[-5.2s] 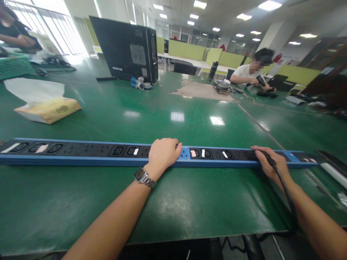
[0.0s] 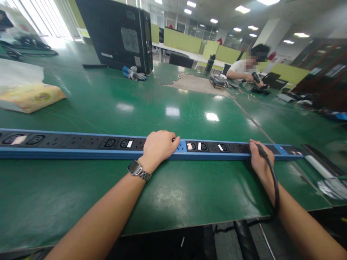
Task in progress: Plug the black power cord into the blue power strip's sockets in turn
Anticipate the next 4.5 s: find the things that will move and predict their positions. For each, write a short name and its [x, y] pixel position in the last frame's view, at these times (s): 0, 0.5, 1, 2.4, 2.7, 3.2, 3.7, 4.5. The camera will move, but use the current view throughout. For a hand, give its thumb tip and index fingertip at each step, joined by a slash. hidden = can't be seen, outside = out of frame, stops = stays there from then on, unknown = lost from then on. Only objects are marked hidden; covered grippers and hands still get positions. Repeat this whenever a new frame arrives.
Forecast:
black power cord with plug: [263, 152] [263, 153] [277, 140] [221, 150] [221, 149] [232, 146] [196, 136] [181, 151]
left hand: [179, 138]/[172, 144] [179, 137]/[173, 143] [179, 137]/[173, 143] [179, 137]/[172, 143] [180, 137]/[173, 143] [179, 138]/[173, 143] [174, 131]/[174, 136] [175, 126]/[172, 138]
right hand: [253, 145]/[249, 142] [253, 145]/[250, 143] [260, 131]/[252, 133] [212, 143]/[212, 142] [212, 146]/[214, 139] [220, 138]/[215, 138] [183, 134]/[184, 142] [173, 155]/[182, 147]

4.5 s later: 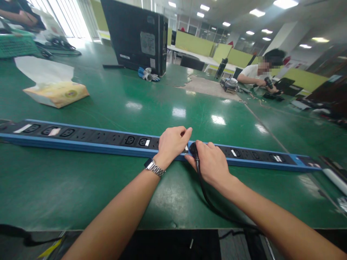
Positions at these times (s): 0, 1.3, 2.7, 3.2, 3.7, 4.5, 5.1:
black power cord with plug: [195, 153] [251, 151] [239, 150] [234, 158] [238, 154] [262, 157] [278, 160]
left hand: [191, 128]/[187, 139] [191, 138]/[187, 143] stops
right hand: [187, 156]/[195, 149] [239, 144]/[238, 143] [228, 149]/[226, 146] [226, 154]/[228, 146] [228, 150]/[228, 145] unknown

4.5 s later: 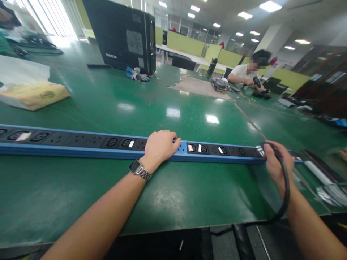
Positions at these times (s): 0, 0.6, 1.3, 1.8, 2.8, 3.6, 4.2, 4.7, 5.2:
black power cord with plug: [247, 154] [262, 156] [262, 157] [263, 148] [290, 153] [288, 157] stops
left hand: [179, 139]/[174, 142] [179, 139]/[174, 142] [179, 139]/[174, 142] [179, 139]/[173, 143] [179, 139]/[173, 143] [179, 139]/[173, 143] [179, 139]/[174, 142] [190, 159]/[182, 142] [186, 160]/[180, 143]

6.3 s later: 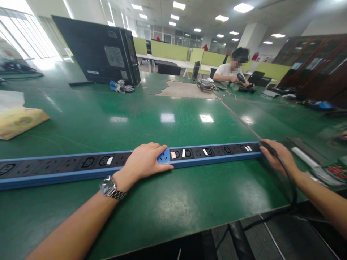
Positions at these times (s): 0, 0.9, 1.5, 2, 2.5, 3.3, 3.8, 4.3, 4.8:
black power cord with plug: [271, 150] [272, 151] [271, 149] [261, 151] [250, 152] [245, 151] [246, 154] [229, 154] [209, 154]
right hand: [261, 149]/[260, 143] [264, 145]/[263, 143] [260, 142]/[259, 145] unknown

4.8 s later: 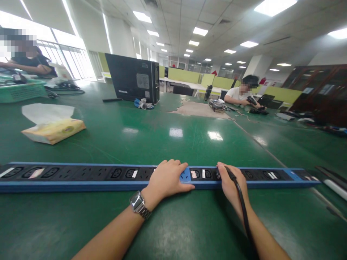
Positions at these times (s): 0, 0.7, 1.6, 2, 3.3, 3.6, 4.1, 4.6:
black power cord with plug: [232, 176] [227, 175] [195, 171] [194, 170] [211, 171] [236, 175] [232, 180] [229, 181]
left hand: [194, 188]/[187, 168] [194, 189]/[187, 168] [175, 190]/[172, 169] [177, 189]/[172, 171] [176, 188]/[172, 168] stops
right hand: [221, 165]/[218, 166] [216, 170]/[217, 165] [183, 164]/[181, 169] [184, 164]/[184, 166] [206, 169]/[207, 160] [228, 172]/[227, 165] [222, 176]/[221, 167] [221, 177]/[221, 167]

